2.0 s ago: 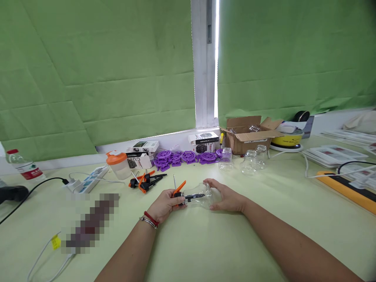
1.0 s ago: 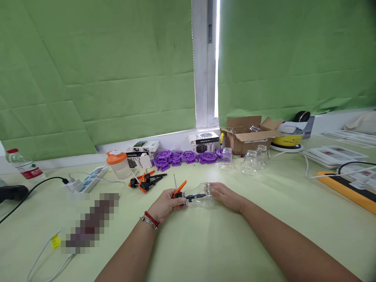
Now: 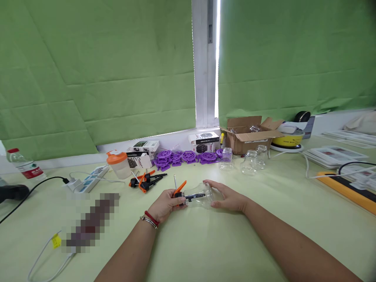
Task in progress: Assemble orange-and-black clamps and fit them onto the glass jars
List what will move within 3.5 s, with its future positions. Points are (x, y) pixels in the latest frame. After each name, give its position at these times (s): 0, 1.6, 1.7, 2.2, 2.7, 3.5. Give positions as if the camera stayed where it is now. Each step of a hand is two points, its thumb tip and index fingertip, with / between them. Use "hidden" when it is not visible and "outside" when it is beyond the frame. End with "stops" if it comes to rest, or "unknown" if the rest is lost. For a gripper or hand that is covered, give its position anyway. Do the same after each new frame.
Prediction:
right hand: (212, 205)/(205, 181) (210, 191)/(202, 185) (211, 197)/(205, 179) (212, 207)/(205, 182) (209, 194)/(203, 193) (213, 208)/(207, 178)

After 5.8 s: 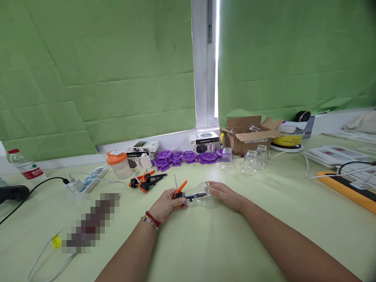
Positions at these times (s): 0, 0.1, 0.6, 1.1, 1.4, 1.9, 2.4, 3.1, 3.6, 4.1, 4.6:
orange-and-black clamp: (187, 197) (187, 197) (187, 196) (186, 197) (186, 197) (186, 197) (186, 197) (186, 197) (184, 192) (188, 182) (205, 170)
clear glass jar: hidden (203, 196) (202, 194) (202, 195) (202, 195) (202, 196) (202, 196) (203, 195) (200, 192) (200, 188) (206, 182)
left hand: (187, 200)/(185, 196) (187, 199)/(185, 196) (186, 198)/(185, 197) (187, 199)/(185, 198) (187, 199)/(185, 197) (187, 200)/(186, 198) (187, 200)/(186, 198) (187, 200)/(186, 197) (186, 193)/(181, 194) (187, 193)/(183, 177) (171, 185)/(166, 179)

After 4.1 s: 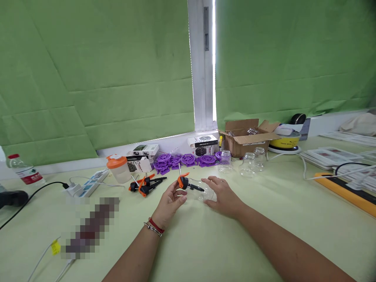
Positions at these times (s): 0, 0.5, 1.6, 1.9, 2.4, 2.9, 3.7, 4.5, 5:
orange-and-black clamp: (188, 185) (204, 173) (203, 158) stops
clear glass jar: (200, 191) (205, 185) (204, 168) stops
orange-and-black clamp: (149, 187) (149, 187) (150, 187) (150, 187) (156, 181) (170, 185) (175, 192) (176, 190) (181, 192)
clear glass jar: (224, 162) (224, 162) (224, 162) (224, 162) (225, 161) (224, 161) (227, 157) (207, 186) (201, 190)
left hand: (187, 196)/(183, 180) (171, 188)/(166, 182) (150, 192)/(145, 185) (151, 190)/(146, 186) (158, 184)/(152, 178) (167, 188)/(160, 179) (173, 194)/(170, 185) (174, 193)/(172, 187) (178, 196)/(177, 189)
right hand: (207, 201)/(203, 180) (208, 192)/(210, 178) (205, 175)/(210, 165) (206, 175)/(211, 167) (220, 167)/(232, 159) (220, 171)/(231, 162) (219, 166)/(234, 156) (223, 191)/(209, 179) (215, 197)/(203, 184)

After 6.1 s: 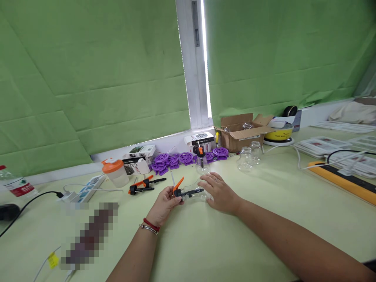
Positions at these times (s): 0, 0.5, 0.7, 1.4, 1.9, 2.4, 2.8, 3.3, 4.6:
left hand: (182, 197)/(180, 189) (184, 199)/(181, 194) (184, 199)/(181, 194) (185, 201)/(182, 195) (185, 202)/(182, 195) (186, 201)/(181, 194) (186, 202)/(182, 196) (185, 202)/(183, 197) (187, 201)/(185, 197)
right hand: (211, 197)/(198, 186) (209, 200)/(197, 187) (209, 201)/(199, 181) (209, 206)/(201, 183) (208, 208)/(201, 186) (208, 208)/(201, 186) (208, 208)/(201, 186) (208, 209)/(201, 187) (211, 211)/(203, 185)

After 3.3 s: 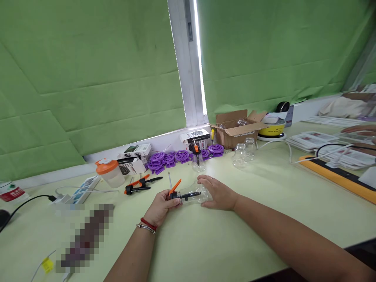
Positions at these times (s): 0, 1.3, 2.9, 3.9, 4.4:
right hand: (204, 206)/(197, 184) (207, 207)/(198, 183) (205, 179)/(197, 176) (202, 181)/(198, 191) (206, 198)/(198, 178)

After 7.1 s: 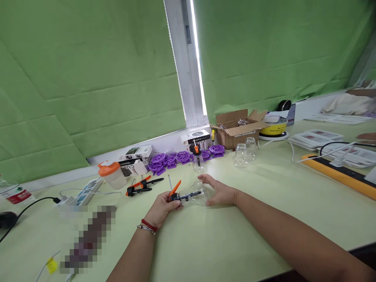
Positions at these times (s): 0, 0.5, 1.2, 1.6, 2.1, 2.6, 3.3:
right hand: (208, 206)/(199, 178) (205, 199)/(199, 185) (202, 188)/(200, 193) (204, 193)/(198, 176) (207, 206)/(198, 181) (201, 188)/(200, 195) (206, 202)/(199, 179)

